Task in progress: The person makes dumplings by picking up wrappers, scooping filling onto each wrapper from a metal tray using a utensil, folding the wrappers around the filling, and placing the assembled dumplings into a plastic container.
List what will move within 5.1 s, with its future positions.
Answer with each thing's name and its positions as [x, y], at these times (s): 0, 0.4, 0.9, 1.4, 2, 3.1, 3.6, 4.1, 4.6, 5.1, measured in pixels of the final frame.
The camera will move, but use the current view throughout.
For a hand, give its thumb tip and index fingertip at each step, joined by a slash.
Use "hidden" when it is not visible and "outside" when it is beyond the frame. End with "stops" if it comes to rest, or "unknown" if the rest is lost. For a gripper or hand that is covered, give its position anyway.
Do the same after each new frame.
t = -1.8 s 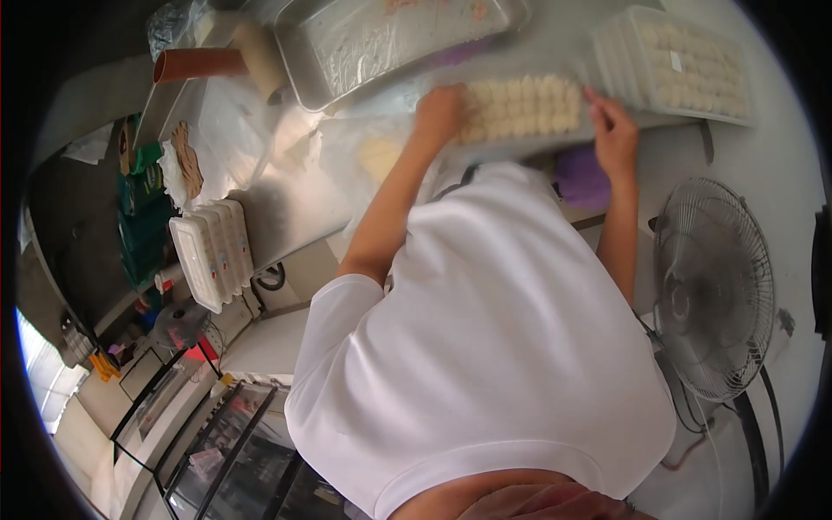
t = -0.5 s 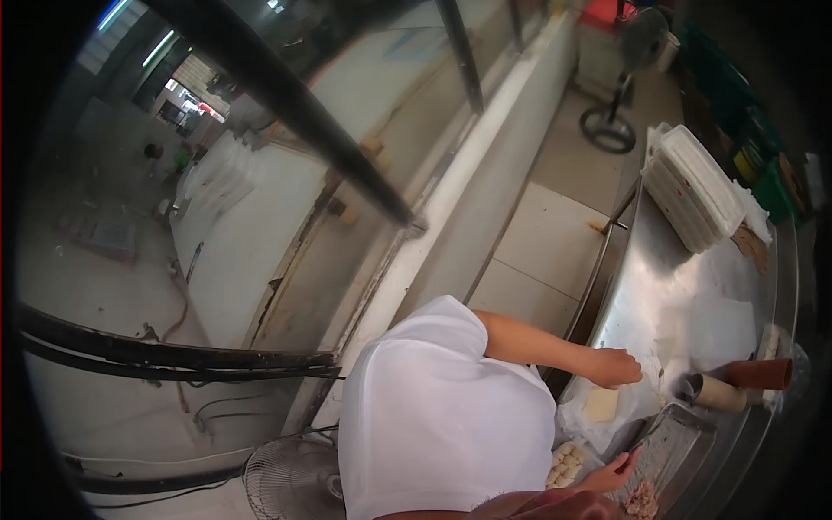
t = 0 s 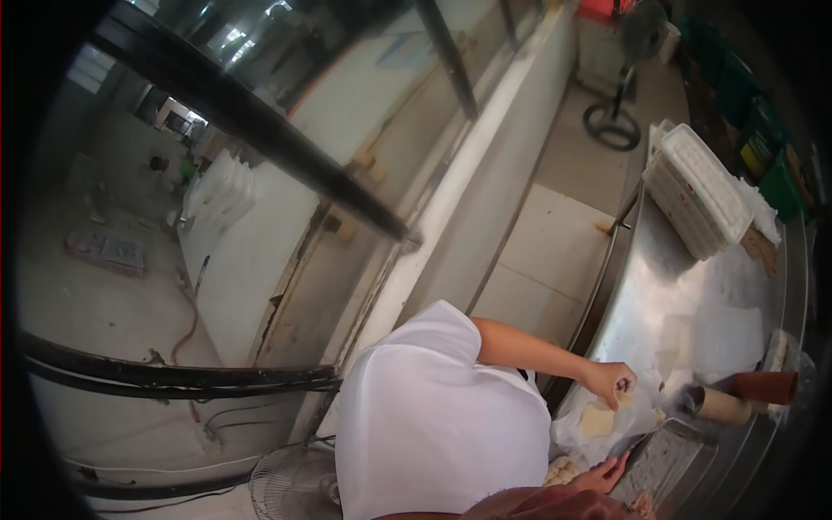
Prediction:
metal spreading knife: [642, 439] [636, 477] outside outside outside outside [612, 505] [606, 517] outside outside
pale yellow dumpling wrapper: [624, 394] [626, 431] [600, 440] [598, 442] [609, 430] [599, 439] [614, 462] [623, 478] [628, 480] [623, 485]
left hand: [613, 408]/[624, 393] [622, 432]/[627, 424] [619, 454]/[624, 454] [626, 456]/[623, 461] [636, 443]/[631, 449] [625, 451]/[621, 458] [639, 469]/[638, 477] [647, 482]/[643, 495] [651, 479]/[649, 493] [646, 489]/[641, 500]
right hand: [617, 457]/[624, 450] [611, 484]/[618, 480] outside outside outside outside outside/[602, 517] outside outside outside

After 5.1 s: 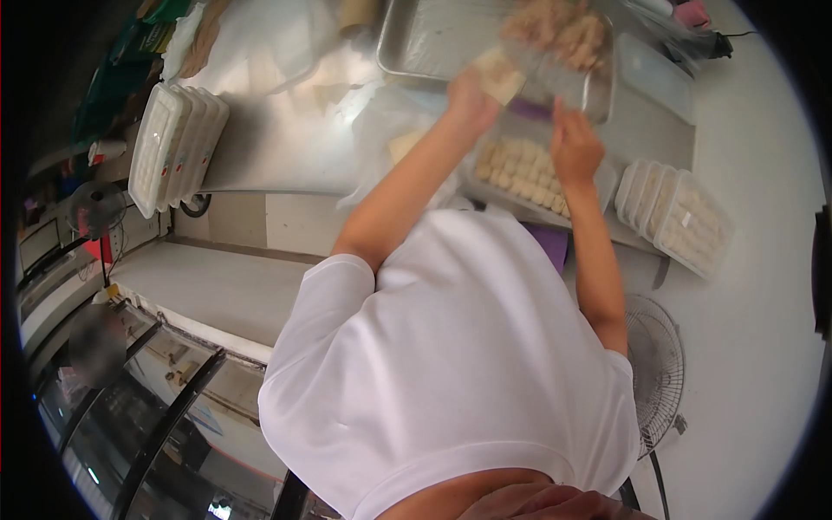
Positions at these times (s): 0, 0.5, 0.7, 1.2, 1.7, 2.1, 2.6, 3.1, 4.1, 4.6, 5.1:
metal spreading knife: [542, 86] [547, 86] [524, 99] [537, 93] [590, 132] [542, 100] [543, 112] [578, 136] [622, 187] [614, 180] [590, 151]
pale yellow dumpling wrapper: [498, 75] [502, 73] [502, 72] [495, 72] [498, 72] [515, 75] [514, 99] [482, 84] [504, 146] hidden hidden
left hand: [473, 58]/[496, 52] [482, 57]/[501, 50] [473, 54]/[483, 59] [471, 58]/[489, 52] [477, 52]/[495, 49] [494, 54]/[516, 47] [517, 106]/[517, 87] [470, 70]/[481, 61] [506, 157]/[505, 145] [431, 145]/[429, 135] [429, 162]/[423, 155]
right hand: [562, 112]/[556, 99] [558, 110]/[561, 92] [550, 131]/[548, 113] [554, 128]/[550, 112] [618, 142]/[620, 139] [563, 126]/[564, 113] [570, 144]/[570, 127] [583, 154]/[588, 146] [620, 206]/[626, 197] [613, 199]/[619, 190] [594, 174]/[598, 161]

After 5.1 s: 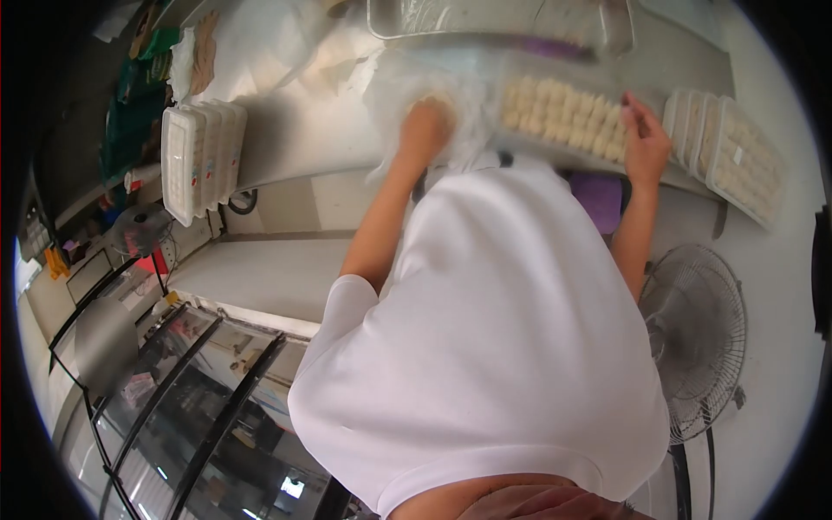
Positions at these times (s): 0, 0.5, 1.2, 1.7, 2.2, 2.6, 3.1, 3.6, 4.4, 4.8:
metal spreading knife: [616, 81] [604, 82] [583, 68] [539, 75] [485, 96] outside outside outside [522, 16] [470, 40]
pale yellow dumpling wrapper: [441, 104] [440, 102] [433, 106] [423, 100] [373, 84] [382, 70] [379, 68] [379, 80] [402, 73] [422, 37]
left hand: [450, 119]/[442, 113] [448, 116]/[440, 112] [430, 100]/[425, 95] [418, 89]/[417, 94] [345, 79]/[357, 65] [388, 67]/[385, 53] [370, 73]/[384, 59] [367, 82]/[382, 69] [392, 74]/[405, 59] [413, 32]/[429, 15]
right hand: [626, 105]/[628, 90] [616, 108]/[617, 93] [600, 97]/[601, 79] [566, 90]/[562, 72] [523, 98]/[514, 91] outside outside [573, 0]/outside [553, 7]/[541, 6] [516, 60]/[490, 46]

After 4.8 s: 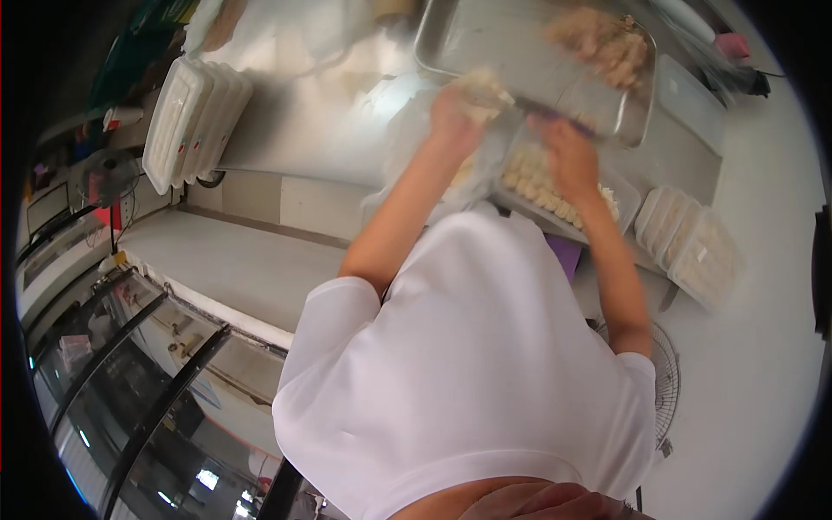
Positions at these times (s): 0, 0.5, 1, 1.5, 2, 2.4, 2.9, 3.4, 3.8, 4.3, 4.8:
metal spreading knife: [512, 105] [537, 131] [619, 147] [591, 178] [559, 170] [612, 191] [635, 237] [642, 257] [640, 249] [646, 216] [602, 158]
pale yellow dumpling wrapper: [481, 95] [497, 114] [526, 120] [529, 134] [541, 140] [537, 146] [568, 169] [601, 197] [607, 201] hidden hidden
pale yellow dumpling wrapper: [462, 172] [462, 172] [462, 172] [462, 172] [462, 172] [462, 172] [462, 172] [462, 172] [462, 172] [459, 165] [452, 145]
left hand: [462, 78]/[483, 66] [520, 136]/[530, 104] [537, 97]/[555, 115] [543, 121]/[530, 142] [535, 153]/[542, 145] [529, 153]/[539, 153] [556, 174]/[571, 167] [593, 195]/[605, 193] [591, 205]/[612, 208] [455, 163]/[458, 153] [442, 131]/[442, 121]
right hand: [545, 138]/[529, 118] [578, 173]/[566, 149] [648, 167]/[645, 149] [620, 199]/[614, 185] [586, 183]/[584, 177] [639, 214]/[636, 199] [643, 263]/[643, 251] [645, 281]/[649, 269] [643, 276]/[646, 264] [643, 245]/[648, 231] [614, 192]/[616, 172]

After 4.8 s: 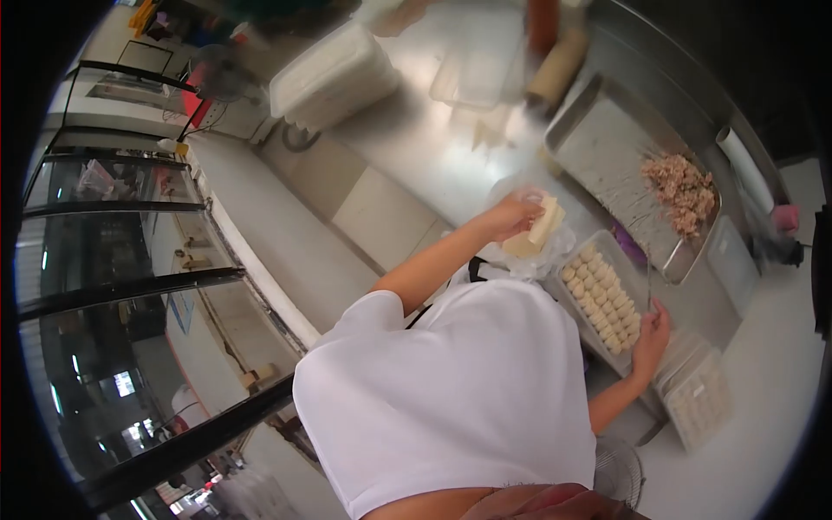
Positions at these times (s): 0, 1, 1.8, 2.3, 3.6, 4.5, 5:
metal spreading knife: [649, 281] [647, 237] [646, 216] [686, 207] [676, 236] [647, 232] [623, 234]
pale yellow dumpling wrapper: [546, 221] [571, 232] [585, 162] [603, 177] [573, 204] [563, 197] [614, 194]
left hand: [543, 206]/[546, 199] [570, 229]/[581, 224] [583, 165]/[588, 164] [593, 174]/[593, 175] [558, 184]/[572, 183] [550, 184]/[558, 183] [598, 177]/[615, 182]
right hand: [648, 312]/[655, 296] [651, 267]/[652, 258] [651, 236]/[648, 234] [690, 228]/[691, 207] [690, 251]/[687, 243] [663, 246]/[657, 240] [636, 276]/[636, 254]

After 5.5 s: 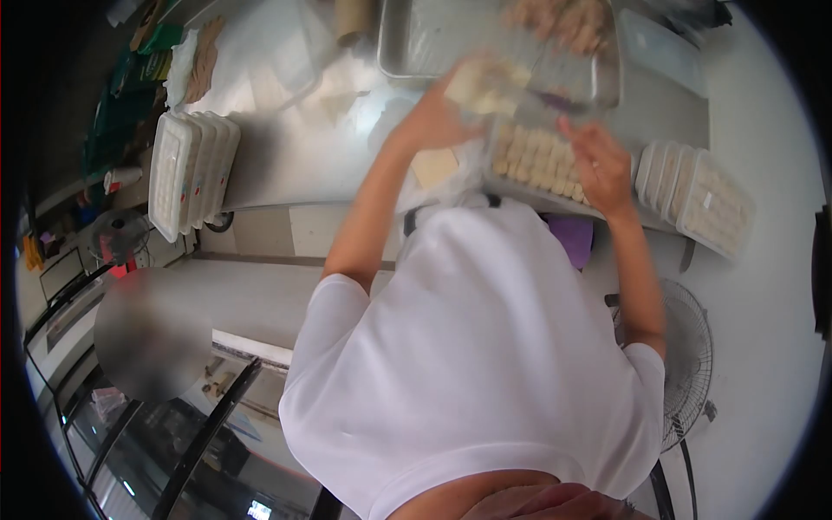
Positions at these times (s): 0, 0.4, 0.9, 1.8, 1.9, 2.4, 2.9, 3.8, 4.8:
metal spreading knife: [536, 104] [597, 119] [660, 176] [670, 227] [668, 217] [614, 143] [622, 106] [496, 161] [588, 38]
pale yellow dumpling wrapper: [486, 86] [502, 89] [580, 127] [615, 164] hidden hidden hidden hidden hidden
pale yellow dumpling wrapper: [435, 166] [435, 166] [435, 166] [435, 166] [435, 166] [435, 166] [444, 159] [438, 161] [399, 120]
left hand: [490, 103]/[494, 65] [508, 99]/[510, 93] [573, 94]/[574, 125] [612, 164]/[618, 153] [589, 154]/[598, 142] [446, 165]/[437, 159] [448, 162]/[442, 160] [435, 157]/[430, 154] [402, 118]/[399, 108]
right hand: [575, 142]/[562, 120] [627, 144]/[615, 126] [661, 199]/[665, 185] [662, 258]/[668, 246] [657, 250]/[662, 239] [620, 177]/[621, 159] [638, 129]/[635, 114] [522, 171]/[510, 164] [606, 56]/[591, 40]

